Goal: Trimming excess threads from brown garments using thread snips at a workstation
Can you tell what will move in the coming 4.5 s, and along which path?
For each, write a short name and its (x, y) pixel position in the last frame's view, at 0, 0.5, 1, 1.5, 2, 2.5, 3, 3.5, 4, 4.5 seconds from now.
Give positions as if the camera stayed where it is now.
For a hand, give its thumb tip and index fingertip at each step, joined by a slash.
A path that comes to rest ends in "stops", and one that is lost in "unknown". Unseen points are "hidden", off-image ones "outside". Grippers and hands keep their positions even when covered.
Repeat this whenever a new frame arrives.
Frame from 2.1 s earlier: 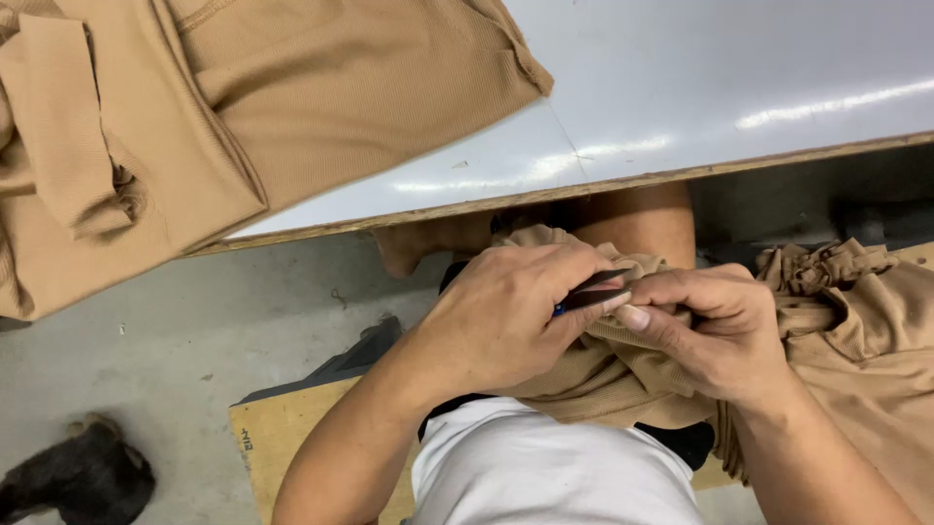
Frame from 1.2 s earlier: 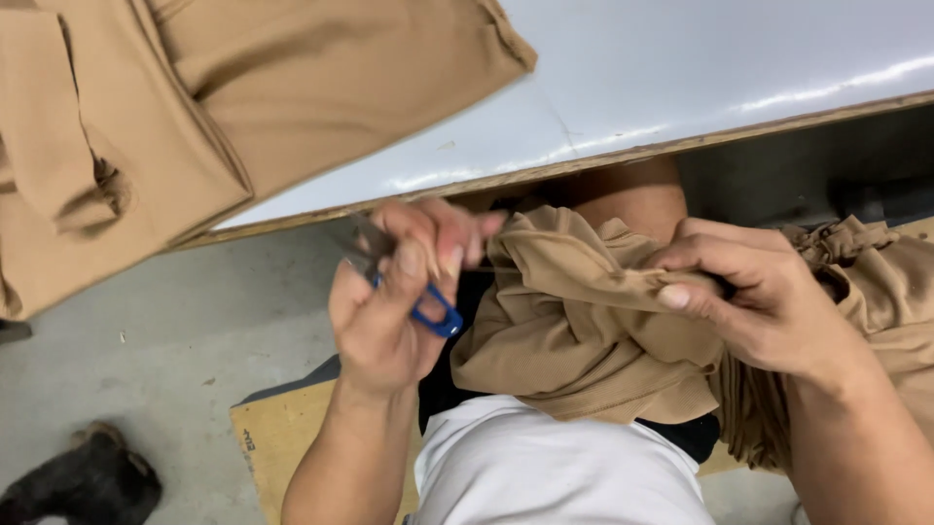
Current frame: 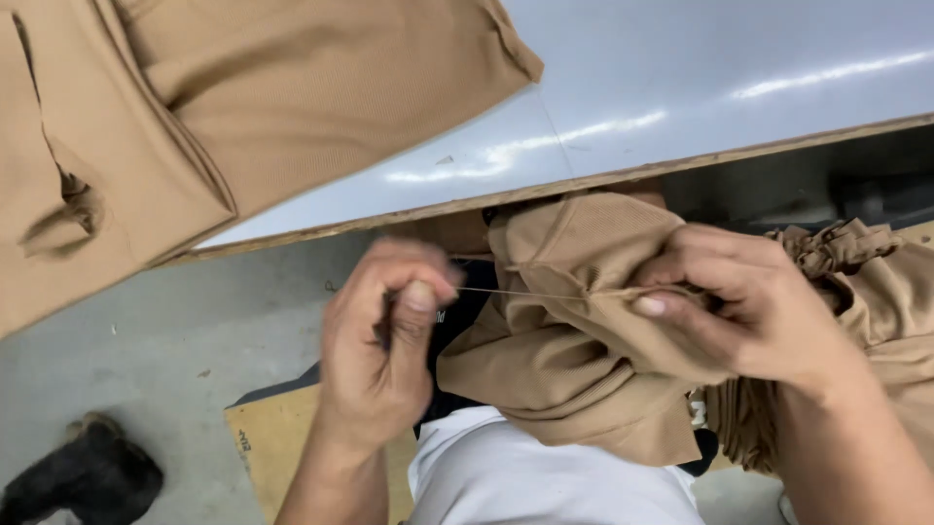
blue-handled thread snips: (387, 318) (494, 290) (484, 295) (476, 300) (475, 298) (476, 294) (470, 284) (479, 286) (420, 283) (381, 276)
brown ribbed garment: (591, 328) (627, 325) (638, 328) (622, 332) (616, 327) (615, 322) (608, 321) (620, 330) (606, 333) (601, 328)
left hand: (421, 287)/(448, 294) (518, 254)/(543, 264) (514, 259)/(542, 262) (503, 263)/(532, 266) (505, 262)/(535, 265) (507, 259)/(538, 262) (501, 246)/(528, 253) (524, 245)/(554, 255) (471, 238)/(496, 237) (428, 228)/(451, 226)
right hand: (641, 305)/(639, 302) (704, 344)/(738, 341) (694, 383)/(704, 343) (679, 358)/(688, 346) (640, 336)/(661, 314) (637, 328)/(638, 310) (597, 333)/(612, 307) (722, 347)/(741, 336) (731, 355)/(746, 329) (669, 345)/(781, 347)

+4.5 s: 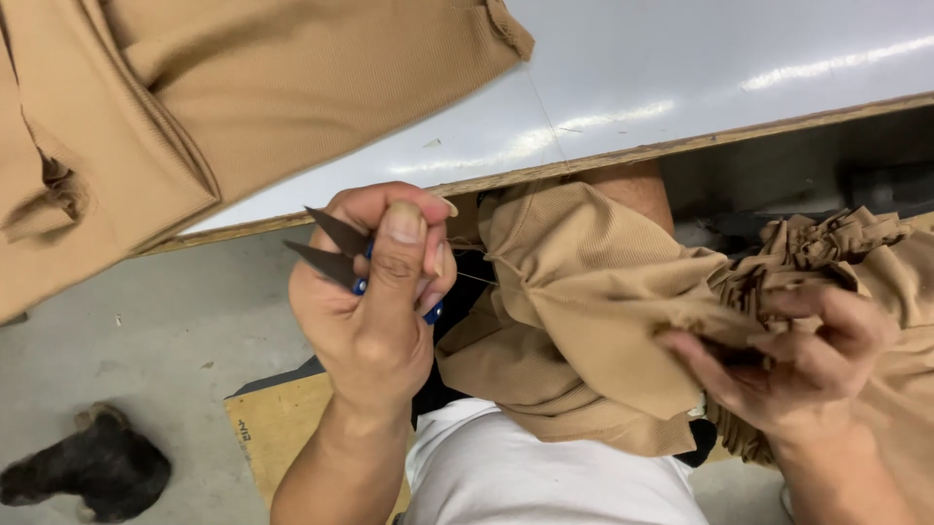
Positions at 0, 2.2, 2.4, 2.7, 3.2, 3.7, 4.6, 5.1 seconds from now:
blue-handled thread snips: (360, 267) (220, 309) (247, 287) (385, 339) (623, 272) (605, 343) (608, 308) (600, 266)
brown ribbed garment: (598, 318) (623, 312) (626, 314) (593, 326) (626, 343) (667, 339) (687, 291) (677, 300)
left hand: (408, 216)/(436, 214) (251, 288)/(263, 324) (262, 291)/(277, 277) (431, 307)/(461, 275) (589, 264)/(599, 279) (603, 349)/(657, 313) (663, 307)/(625, 318) (663, 261)/(660, 293)
right hand: (668, 335)/(784, 338) (803, 361)/(803, 310) (782, 309)/(785, 274) (692, 335)/(715, 285) (679, 311)/(691, 293) (772, 373)/(760, 390) (601, 305)/(635, 289) (676, 330)/(653, 318)

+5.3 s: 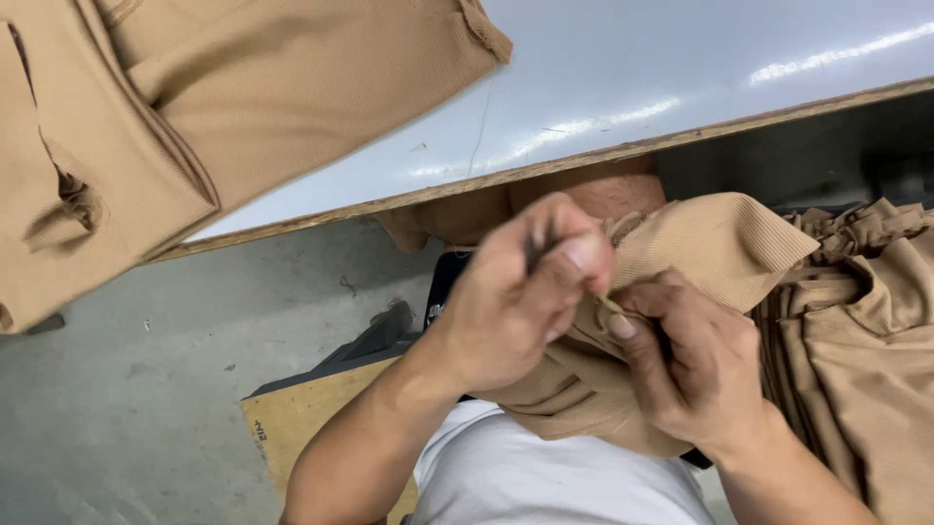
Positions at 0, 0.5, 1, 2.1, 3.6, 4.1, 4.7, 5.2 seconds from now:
blue-handled thread snips: (539, 251) (436, 269) (517, 378) (493, 292) (436, 344) (340, 352) (426, 256) (354, 258)
brown ribbed garment: (635, 299) (620, 313) (620, 315) (612, 315) (613, 319) (612, 328) (618, 327) (611, 333)
left hand: (594, 245)/(591, 280) (507, 250)/(533, 285) (486, 378)/(541, 342) (524, 271)/(527, 285) (449, 374)/(487, 290) (399, 307)/(415, 294) (484, 235)/(526, 262) (424, 217)/(467, 231)
right hand: (621, 318)/(623, 315) (613, 378)/(594, 353) (617, 376)/(602, 343) (717, 363)/(708, 357) (632, 392)/(646, 367) (742, 398)/(726, 365) (662, 398)/(665, 381) (666, 435)/(665, 412)

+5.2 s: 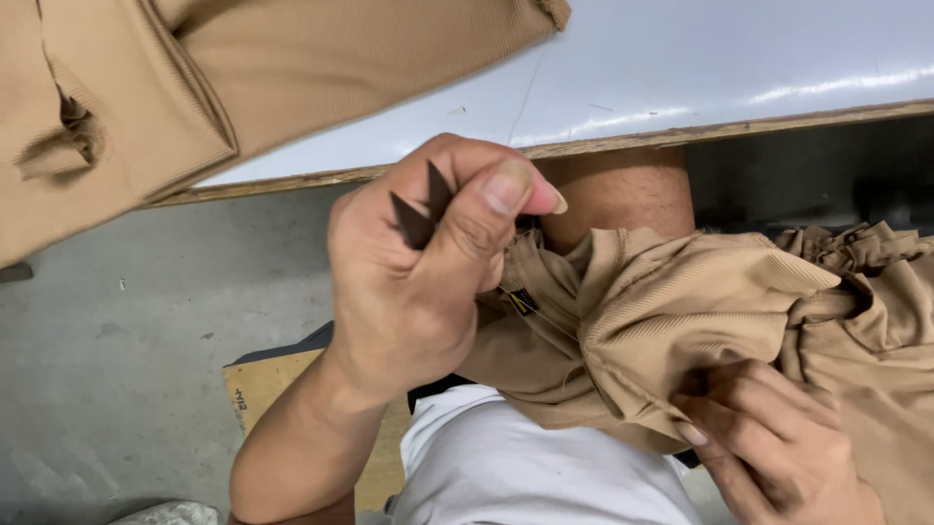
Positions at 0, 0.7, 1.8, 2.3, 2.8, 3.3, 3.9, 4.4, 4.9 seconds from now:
blue-handled thread snips: (422, 216) (572, 385) (520, 373) (518, 269) (470, 254) (341, 237) (473, 260) (514, 334) (507, 297)
brown ribbed garment: (635, 328) (647, 302) (648, 307) (646, 308) (645, 326) (634, 333) (630, 315) (649, 324) (646, 318)
left hand: (508, 177)/(542, 200) (587, 343)/(576, 332) (474, 337)/(544, 317) (540, 207)/(556, 246) (501, 195)/(509, 230) (339, 152)/(366, 202) (548, 233)/(567, 248) (574, 338)/(520, 341) (550, 229)/(521, 285)
right hand: (684, 433)/(685, 411) (643, 350)/(637, 333) (653, 394)/(716, 307) (654, 353)/(642, 335) (669, 411)/(674, 378) (703, 426)/(713, 403) (612, 351)/(646, 268) (638, 412)/(629, 358) (650, 373)/(653, 359)

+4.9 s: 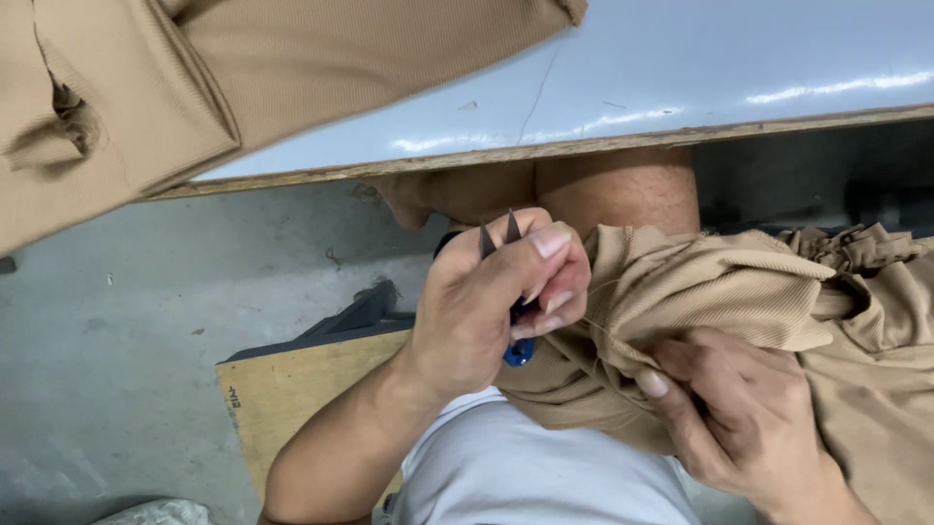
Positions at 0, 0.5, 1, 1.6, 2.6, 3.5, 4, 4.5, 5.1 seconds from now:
blue-handled thread snips: (514, 299) (464, 263) (556, 337) (545, 345) (592, 381) (222, 307) (546, 373) (581, 485) (456, 424)
brown ribbed garment: (649, 321) (647, 339) (681, 328) (649, 333) (672, 306) (615, 344) (643, 331) (651, 330) (657, 313)
left hand: (560, 231)/(528, 287) (538, 252)/(520, 302) (610, 336)/(557, 337) (587, 356)/(551, 349) (677, 384)/(588, 378) (257, 249)/(253, 278) (630, 416)/(624, 366) (589, 429)/(563, 449) (587, 423)/(564, 405)
right hand: (653, 376)/(656, 362) (729, 389)/(711, 369) (772, 463)/(752, 462) (656, 354)/(669, 339) (626, 411)/(656, 312) (782, 455)/(783, 409) (736, 413)/(700, 390) (802, 423)/(786, 396) (661, 449)/(644, 399)

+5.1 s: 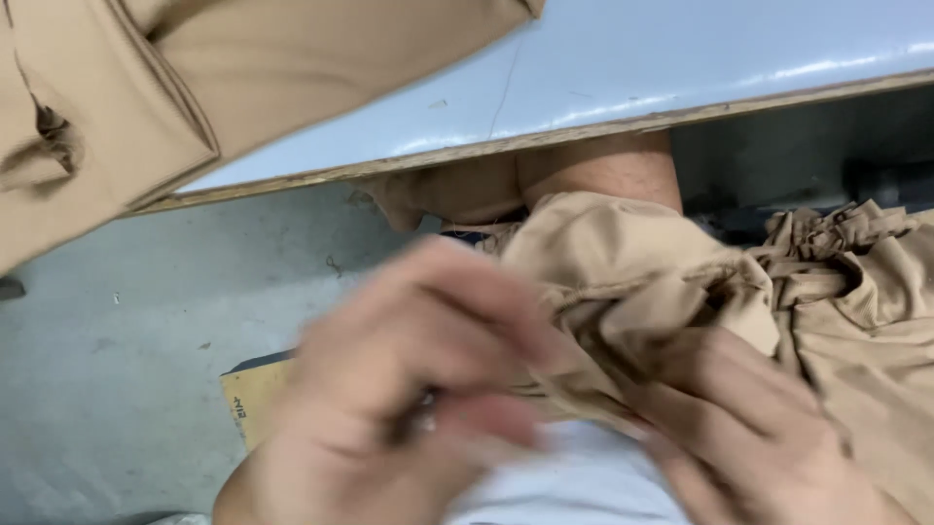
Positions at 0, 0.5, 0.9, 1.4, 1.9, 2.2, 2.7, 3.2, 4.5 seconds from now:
blue-handled thread snips: (420, 411) (335, 367) (478, 305) (379, 321) (427, 374) (401, 356) (423, 294) (501, 404) (304, 259)
brown ribbed garment: (635, 303) (621, 297) (630, 334) (624, 329) (615, 333) (627, 344) (633, 330) (627, 330) hidden
left hand: (548, 406)/(525, 389) (380, 318)/(459, 352) (498, 218)/(530, 272) (582, 362)/(520, 358) (501, 285)/(410, 343) (466, 280)/(398, 337) (556, 308)/(432, 313) (517, 361)/(494, 383) (361, 269)/(376, 252)
right hand: (644, 437)/(626, 389) (490, 365)/(536, 307) (694, 405)/(676, 418) (648, 419)/(648, 382) (698, 400)/(683, 374) (719, 418)/(699, 396) (718, 405)/(723, 380) (731, 393)/(740, 374) unknown

